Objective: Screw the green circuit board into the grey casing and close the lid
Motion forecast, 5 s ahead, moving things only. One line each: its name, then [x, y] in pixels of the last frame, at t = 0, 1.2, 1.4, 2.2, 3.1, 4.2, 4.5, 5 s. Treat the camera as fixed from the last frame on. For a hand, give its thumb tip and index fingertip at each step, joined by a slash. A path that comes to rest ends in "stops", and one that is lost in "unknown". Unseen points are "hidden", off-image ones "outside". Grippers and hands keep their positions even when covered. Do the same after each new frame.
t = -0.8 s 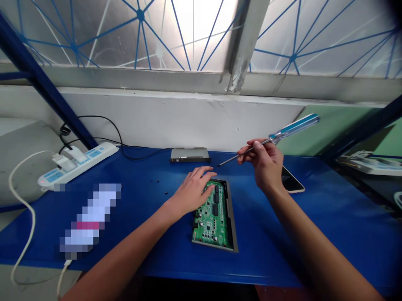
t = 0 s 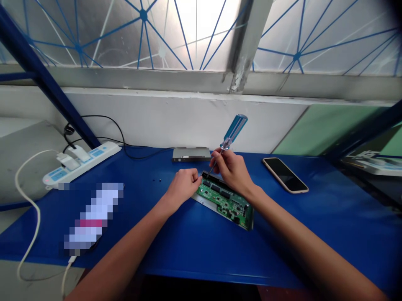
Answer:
blue-handled screwdriver: [226, 144] [214, 143] [218, 143] [214, 144] stops
left hand: [200, 178]/[194, 184] [211, 171]/[212, 174] [211, 170]/[214, 171] [211, 170]/[212, 171] [211, 170]/[210, 171] [211, 168]/[214, 170] [213, 167]/[209, 169] [212, 169]/[215, 170]
right hand: [214, 153]/[213, 160] [203, 154]/[206, 160] [205, 146]/[215, 148] [203, 147]/[213, 149] [204, 148]/[206, 149] [204, 157]/[203, 159] [202, 158]/[208, 156] [204, 157]/[204, 160]

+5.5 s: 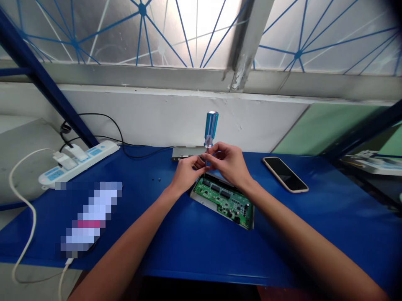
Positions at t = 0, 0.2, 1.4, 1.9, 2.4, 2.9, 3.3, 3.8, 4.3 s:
blue-handled screwdriver: [209, 142] [208, 142] [211, 141] [210, 143] [213, 141] [230, 130] [241, 126] [232, 130] [213, 142]
left hand: [214, 166]/[205, 169] [213, 169]/[209, 164] [212, 169]/[214, 164] [215, 166]/[207, 169] [202, 167]/[203, 166] [194, 174]/[194, 175] [169, 179]/[169, 179] [197, 183]/[201, 185] [199, 174]/[207, 174]
right hand: [203, 155]/[209, 157] [205, 155]/[206, 157] [206, 155]/[204, 155] [203, 157]/[210, 159] [207, 155]/[203, 154] [217, 137]/[217, 138] [226, 132]/[225, 134] [221, 136]/[221, 143] [205, 151]/[206, 159]

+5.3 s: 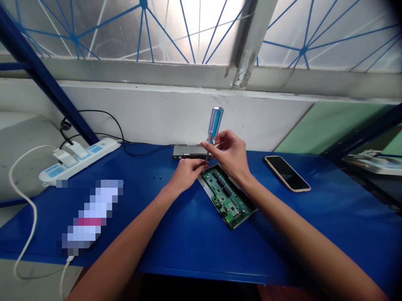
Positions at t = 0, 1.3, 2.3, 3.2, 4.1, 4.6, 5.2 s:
left hand: [208, 166]/[211, 167] [209, 166]/[207, 167] [210, 165]/[211, 160] [210, 165]/[211, 160] [210, 165]/[213, 165] [211, 163]/[203, 167] [208, 163]/[207, 165]
right hand: [203, 144]/[215, 143] [202, 142]/[209, 141] [202, 153]/[202, 155] [203, 153]/[204, 154] [204, 153]/[201, 151] [202, 153]/[207, 154] [202, 155]/[204, 152]

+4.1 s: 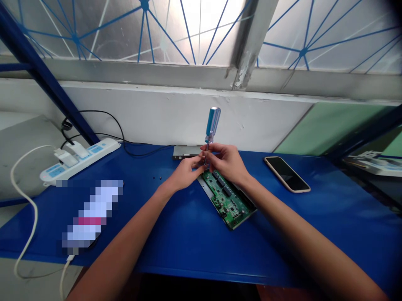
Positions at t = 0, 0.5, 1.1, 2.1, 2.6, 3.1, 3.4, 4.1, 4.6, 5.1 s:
blue-handled screwdriver: [209, 139] [207, 140] [210, 138] [229, 127] [244, 130] [247, 134] [236, 164] stops
green circuit board: [227, 197] [227, 197] [227, 197] [227, 197] [227, 197] [227, 197] [227, 197] [214, 191] [203, 199] [193, 201]
grey metal casing tray: [227, 198] [227, 198] [227, 198] [227, 198] [227, 198] [227, 198] [227, 198] [216, 193] [213, 172] [220, 203]
left hand: [210, 166]/[213, 165] [211, 164]/[203, 167] [208, 164]/[207, 166] [200, 172]/[202, 169] [173, 175]/[174, 175] [180, 171]/[181, 172] [201, 173]/[203, 173] [195, 166]/[199, 167] [197, 161]/[191, 171] [186, 162]/[176, 176]
right hand: [203, 153]/[200, 152] [202, 154]/[207, 155] [202, 155]/[203, 152] [210, 145]/[211, 151] [222, 138]/[221, 144] [239, 142]/[240, 150] [240, 172]/[245, 177] [218, 186]/[226, 186] [204, 190]/[211, 193] [195, 195]/[203, 198]

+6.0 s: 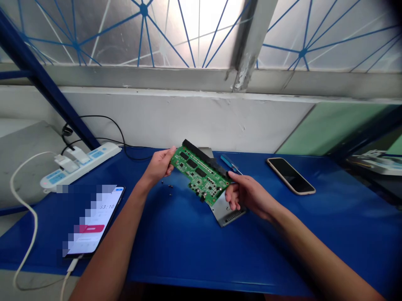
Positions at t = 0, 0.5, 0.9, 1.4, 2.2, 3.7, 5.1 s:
green circuit board: [200, 174] [201, 171] [199, 170] [196, 168] [195, 173] [188, 187] [194, 180]
left hand: [178, 147]/[170, 160] [178, 148]/[170, 163] [175, 149]/[171, 161] [169, 149]/[177, 159] [170, 150]/[177, 159] [176, 150]/[181, 161] [167, 144]/[189, 153]
right hand: [227, 171]/[227, 199] [229, 169]/[226, 199] [225, 173]/[221, 200] [226, 184]/[215, 182] [222, 195]/[211, 183] [207, 221]/[230, 228] [212, 209]/[212, 201]

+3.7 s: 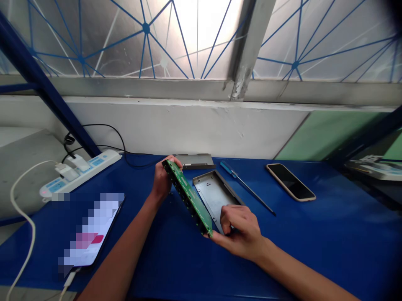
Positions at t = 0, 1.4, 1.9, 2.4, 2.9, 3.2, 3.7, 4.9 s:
green circuit board: [188, 197] [195, 190] [194, 189] [204, 188] [215, 199] [217, 195] [213, 183] [208, 181]
left hand: [176, 158]/[181, 169] [167, 153]/[189, 161] [162, 155]/[188, 157] [166, 157]/[190, 158] [209, 189]/[203, 162] [210, 180]/[209, 175] [207, 172]/[208, 170] [206, 168]/[201, 172]
right hand: [208, 231]/[231, 238] [213, 218]/[212, 210] [217, 215]/[212, 208] [224, 208]/[219, 204] [232, 201]/[235, 207] [241, 194]/[233, 189] [212, 208]/[217, 202] [210, 222]/[215, 201]

